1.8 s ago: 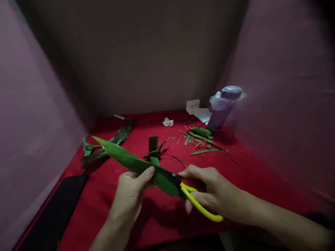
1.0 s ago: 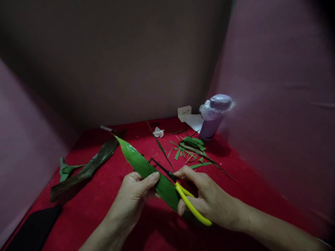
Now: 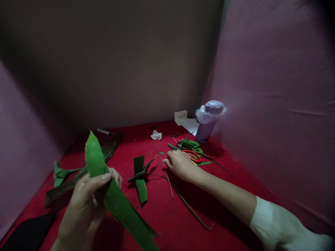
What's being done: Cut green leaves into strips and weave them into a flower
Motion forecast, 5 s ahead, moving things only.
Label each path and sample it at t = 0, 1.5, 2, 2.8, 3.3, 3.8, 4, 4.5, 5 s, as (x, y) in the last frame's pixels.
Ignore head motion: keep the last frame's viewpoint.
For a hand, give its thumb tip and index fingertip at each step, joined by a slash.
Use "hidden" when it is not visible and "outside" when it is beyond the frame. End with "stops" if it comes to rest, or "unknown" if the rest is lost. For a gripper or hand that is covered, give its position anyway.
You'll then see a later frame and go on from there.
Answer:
scissors with yellow and red handles: (187, 155) (187, 155) (187, 155) (182, 157) (183, 158) (191, 142) (191, 144) (174, 172) (185, 149)
broad glossy green leaf: (113, 195) (185, 141) (182, 148) (182, 148) (182, 148) (167, 134) (165, 155) (167, 159) (167, 159)
thin leaf strip with stiff midrib: (164, 169) (169, 172) (159, 174) (144, 179) (146, 183) (141, 179) (140, 180) (139, 174) (123, 171)
left hand: (112, 174)/(114, 181) (170, 119)/(167, 121) (158, 174)/(157, 173) (142, 175)/(140, 178) (142, 176)/(141, 179) (139, 176)/(136, 177) (139, 175)/(136, 177) (142, 177)/(140, 178) (126, 172)/(122, 172)
right hand: (166, 160)/(170, 161) (167, 167)/(168, 168) (163, 184)/(165, 176) (188, 158)/(188, 158) (190, 160)/(189, 156) (185, 144)/(185, 139) (188, 140)/(186, 143) (165, 188)/(169, 167) (180, 153)/(182, 144)

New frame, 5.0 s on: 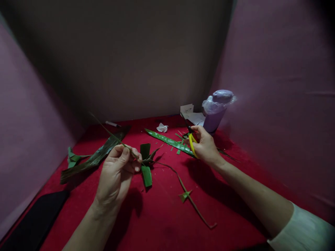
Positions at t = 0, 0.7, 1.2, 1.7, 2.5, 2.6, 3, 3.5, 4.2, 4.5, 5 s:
scissors with yellow and red handles: (191, 137) (180, 151) (176, 164) (175, 165) (173, 172) (173, 172) (173, 176) stops
thin leaf strip with stiff midrib: (130, 151) (155, 162) (158, 164) (159, 163) (151, 160) stops
left hand: (133, 149)/(129, 150) (154, 157)/(152, 160) (160, 162)/(157, 165) (159, 163)/(157, 163) (149, 157)/(146, 160) (148, 157)/(146, 159) (152, 159)/(148, 160) (154, 159)/(150, 160) (153, 159)/(150, 160) (153, 159)/(150, 160) (155, 160)/(152, 161)
right hand: (185, 140)/(188, 131) (172, 156)/(175, 144) (167, 173)/(171, 156) (166, 175)/(170, 158) (164, 187)/(166, 171) (164, 187)/(167, 172) (164, 196)/(169, 172) (163, 191)/(169, 174) (164, 191)/(167, 173) (164, 194)/(168, 176) (164, 197)/(166, 174)

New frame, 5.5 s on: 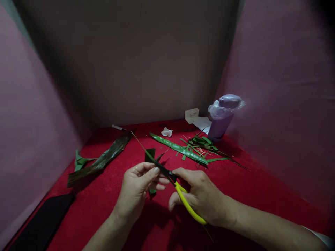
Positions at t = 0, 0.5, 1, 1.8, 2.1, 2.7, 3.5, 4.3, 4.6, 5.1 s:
scissors with yellow and red handles: (177, 185) (177, 186) (176, 186) (177, 186) (177, 186) (177, 186) (176, 186) (179, 181) (183, 169) (182, 171)
left hand: (161, 168)/(159, 169) (152, 165)/(149, 165) (155, 166)/(151, 167) (158, 166)/(153, 168) (158, 165)/(153, 167) (161, 168)/(157, 169) (161, 168)/(157, 169) (160, 169)/(156, 169) (153, 163)/(153, 167) (161, 169)/(162, 169)
right hand: (167, 207)/(172, 186) (167, 203)/(170, 181) (166, 210)/(171, 183) (171, 198)/(173, 189) (169, 201)/(173, 187) (168, 201)/(171, 189) (167, 208)/(172, 188) (169, 192)/(177, 186) (173, 177)/(175, 171) (176, 179)/(170, 174)

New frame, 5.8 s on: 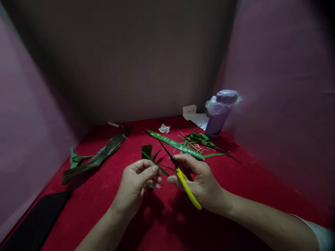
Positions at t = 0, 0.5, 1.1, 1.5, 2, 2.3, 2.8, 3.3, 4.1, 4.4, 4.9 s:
thin leaf strip with stiff midrib: (159, 168) (140, 158) (142, 157) stops
left hand: (159, 167)/(157, 171) (140, 158)/(137, 160) (142, 156)/(138, 158) (144, 156)/(139, 158) (143, 155)/(138, 158) (143, 155)/(139, 158) (143, 154)/(139, 157) (144, 155)/(140, 158) stops
right hand: (170, 179)/(172, 164) (173, 195)/(171, 168) (171, 207)/(168, 171) (169, 204)/(170, 175) (170, 203)/(172, 176) (170, 198)/(171, 174) (170, 199)/(175, 179) (170, 203)/(169, 168) (170, 190)/(171, 172) (171, 184)/(171, 174) (170, 193)/(172, 173)

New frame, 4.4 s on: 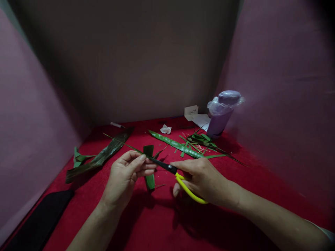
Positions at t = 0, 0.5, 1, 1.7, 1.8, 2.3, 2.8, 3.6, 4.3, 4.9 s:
left hand: (147, 156)/(144, 158) (148, 156)/(144, 158) (150, 157)/(146, 160) (150, 158)/(147, 161) (150, 158)/(147, 161) (151, 158)/(148, 161) (153, 160)/(149, 161) (154, 161)/(150, 161) (146, 156)/(144, 158) (148, 157)/(145, 159)
right hand: (172, 184)/(172, 174) (172, 193)/(173, 173) (170, 199)/(176, 178) (171, 186)/(173, 177) (171, 186)/(174, 178) (169, 201)/(179, 180) (168, 200)/(176, 180) (167, 197)/(172, 181) (172, 188)/(171, 184) (167, 204)/(178, 185)

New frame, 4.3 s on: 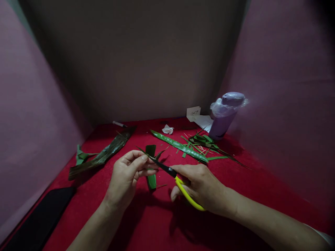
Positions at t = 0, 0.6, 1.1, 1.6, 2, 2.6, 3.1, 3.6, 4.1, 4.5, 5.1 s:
left hand: (149, 155)/(147, 157) (151, 157)/(147, 159) (153, 158)/(149, 160) (153, 158)/(149, 160) (154, 160)/(151, 162) (156, 160)/(154, 161) (152, 157)/(150, 161) (156, 160)/(153, 163) (153, 158)/(150, 159) stops
right hand: (173, 189)/(173, 185) (169, 205)/(180, 186) (168, 201)/(180, 182) (169, 193)/(175, 181) (169, 203)/(176, 180) (169, 193)/(175, 182) (169, 194)/(177, 181) (167, 201)/(176, 181) (170, 189)/(170, 175) (169, 192)/(172, 177) (167, 205)/(176, 180)

